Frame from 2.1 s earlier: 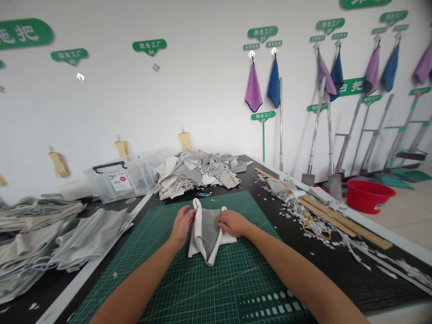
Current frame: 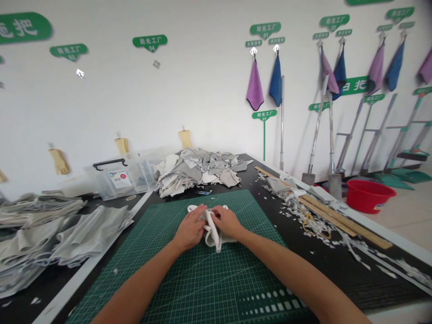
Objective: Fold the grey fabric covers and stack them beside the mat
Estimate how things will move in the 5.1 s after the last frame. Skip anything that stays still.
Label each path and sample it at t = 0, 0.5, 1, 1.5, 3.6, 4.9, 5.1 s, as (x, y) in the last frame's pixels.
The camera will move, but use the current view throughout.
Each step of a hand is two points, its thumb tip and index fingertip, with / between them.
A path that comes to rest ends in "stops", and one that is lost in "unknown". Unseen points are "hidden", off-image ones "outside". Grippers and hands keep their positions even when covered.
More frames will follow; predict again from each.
grey fabric cover with white trim: (211, 228) (215, 230) (213, 228) (212, 225) (200, 218) (209, 228) (212, 223)
left hand: (203, 228)/(210, 223) (205, 235)/(213, 226) (203, 231)/(209, 225) (197, 222)/(201, 215) (179, 207)/(183, 204) (197, 223)/(198, 225) (199, 223)/(199, 225)
right hand: (211, 215)/(212, 212) (209, 219)/(208, 212) (211, 226)/(204, 219) (208, 226)/(207, 211) (214, 205)/(217, 207) (223, 205)/(224, 207) (227, 202)/(228, 203)

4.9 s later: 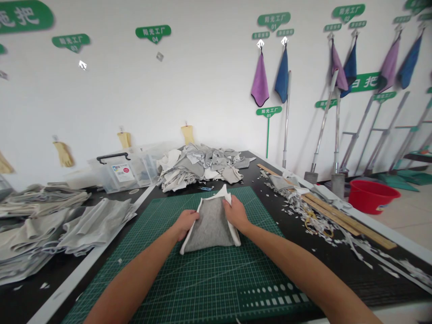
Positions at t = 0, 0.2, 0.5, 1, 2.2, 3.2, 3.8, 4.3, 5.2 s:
grey fabric cover with white trim: (211, 223) (214, 218) (210, 216) (208, 217) (212, 222) (209, 228) (214, 242) (211, 248) (209, 254)
left hand: (200, 217)/(201, 220) (201, 217)/(201, 220) (197, 216)/(197, 212) (196, 213)/(195, 212) (199, 217)/(191, 222) (199, 217)/(198, 217) (211, 226)/(215, 211) (208, 219)/(211, 218) (208, 220)/(208, 215)
right hand: (226, 201)/(227, 203) (230, 198)/(230, 199) (228, 201)/(229, 199) (224, 209)/(226, 199) (228, 210)/(232, 203) (222, 204)/(219, 207) (218, 204)/(217, 210) (210, 214)/(206, 219) (208, 214)/(214, 217)

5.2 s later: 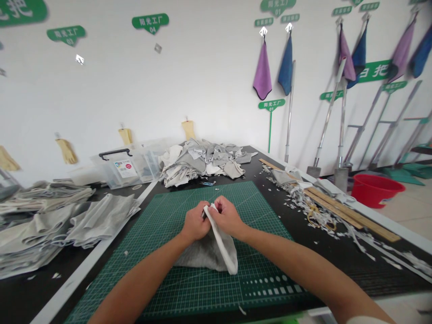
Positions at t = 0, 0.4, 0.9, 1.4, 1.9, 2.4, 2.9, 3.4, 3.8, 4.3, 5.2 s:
grey fabric cover with white trim: (212, 247) (212, 248) (213, 249) (213, 250) (212, 249) (214, 246) (211, 206) (215, 230) (216, 239) (218, 245) (222, 246)
left hand: (210, 214)/(210, 209) (209, 217)/(210, 203) (209, 214)/(213, 207) (208, 215)/(207, 220) (210, 212)/(206, 220) (207, 219)/(206, 216) (193, 198)/(192, 197) (209, 259)/(212, 257) (208, 259)/(211, 257) (228, 253)/(230, 234) (227, 249)/(225, 227)
right hand: (210, 208)/(216, 211) (209, 210)/(214, 216) (211, 205)/(212, 212) (206, 215)/(211, 219) (209, 209)/(213, 217) (216, 196)/(219, 201) (229, 188)/(232, 190) (248, 243)/(251, 250) (242, 266)/(246, 255) (219, 237)/(217, 233) (221, 226)/(221, 215)

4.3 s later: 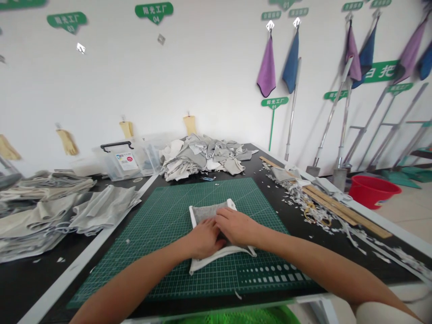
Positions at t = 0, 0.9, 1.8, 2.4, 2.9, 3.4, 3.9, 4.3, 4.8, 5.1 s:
grey fabric cover with white trim: (217, 236) (221, 238) (222, 232) (222, 233) (221, 233) (219, 229) (216, 231) (217, 229) (218, 218) (219, 223)
left hand: (227, 243)/(229, 226) (226, 240)/(224, 220) (201, 212)/(200, 206) (203, 214)/(199, 204) (200, 208)/(198, 199) (197, 203)/(192, 205) (194, 198)/(191, 205) (195, 210)/(195, 206) (192, 202)/(189, 201) (187, 217)/(191, 215)
right hand: (218, 228)/(217, 225) (220, 219)/(220, 208) (233, 207)/(229, 199) (234, 208)/(231, 197) (238, 210)/(235, 206) (234, 200)/(235, 196) (232, 202)/(234, 202) (234, 206)/(235, 205) (239, 197)/(240, 194) (243, 207)/(238, 203)

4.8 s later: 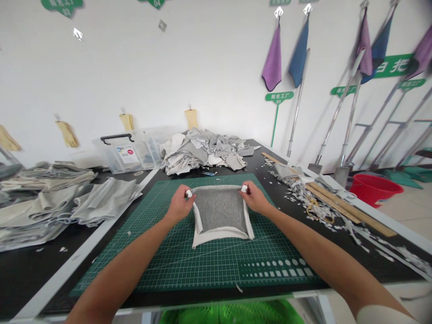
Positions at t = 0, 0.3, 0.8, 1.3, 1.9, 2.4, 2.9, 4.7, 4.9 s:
grey fabric cover with white trim: (220, 212) (221, 218) (221, 231) (222, 237) (227, 240) (228, 241) (223, 246) (109, 198) (121, 197)
left hand: (193, 196)/(191, 195) (189, 210)/(192, 209) (188, 241)/(193, 236) (199, 279)/(203, 258) (230, 242)/(235, 220) (239, 251)/(245, 225) (231, 236)/(223, 226) (122, 176)/(113, 174) (153, 181)/(153, 180)
right hand: (242, 192)/(242, 189) (246, 202)/(241, 198) (256, 227)/(248, 225) (261, 250)/(254, 240) (260, 244)/(253, 241) (259, 245)/(253, 240) (259, 246)/(248, 236) (257, 236)/(251, 233) (258, 236)/(251, 234)

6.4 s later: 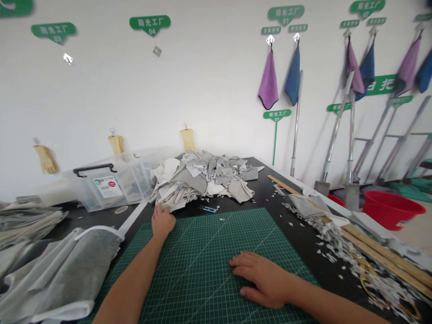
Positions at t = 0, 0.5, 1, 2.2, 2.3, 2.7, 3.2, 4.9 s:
light grey fabric cover with pale trim: (170, 196) (172, 198) (193, 238) (243, 321) (248, 317) outside outside hidden
left hand: (171, 215)/(170, 209) (176, 210)/(176, 207) (191, 226)/(193, 220) (185, 256)/(190, 243) (179, 253)/(187, 240) (161, 261)/(173, 250) (182, 235)/(190, 231) outside
right hand: (247, 298)/(233, 277) (248, 293)/(232, 275) (248, 298)/(236, 280) (270, 256)/(271, 262) (275, 257)/(288, 273) (314, 263)/(311, 280) (265, 233)/(257, 228) outside

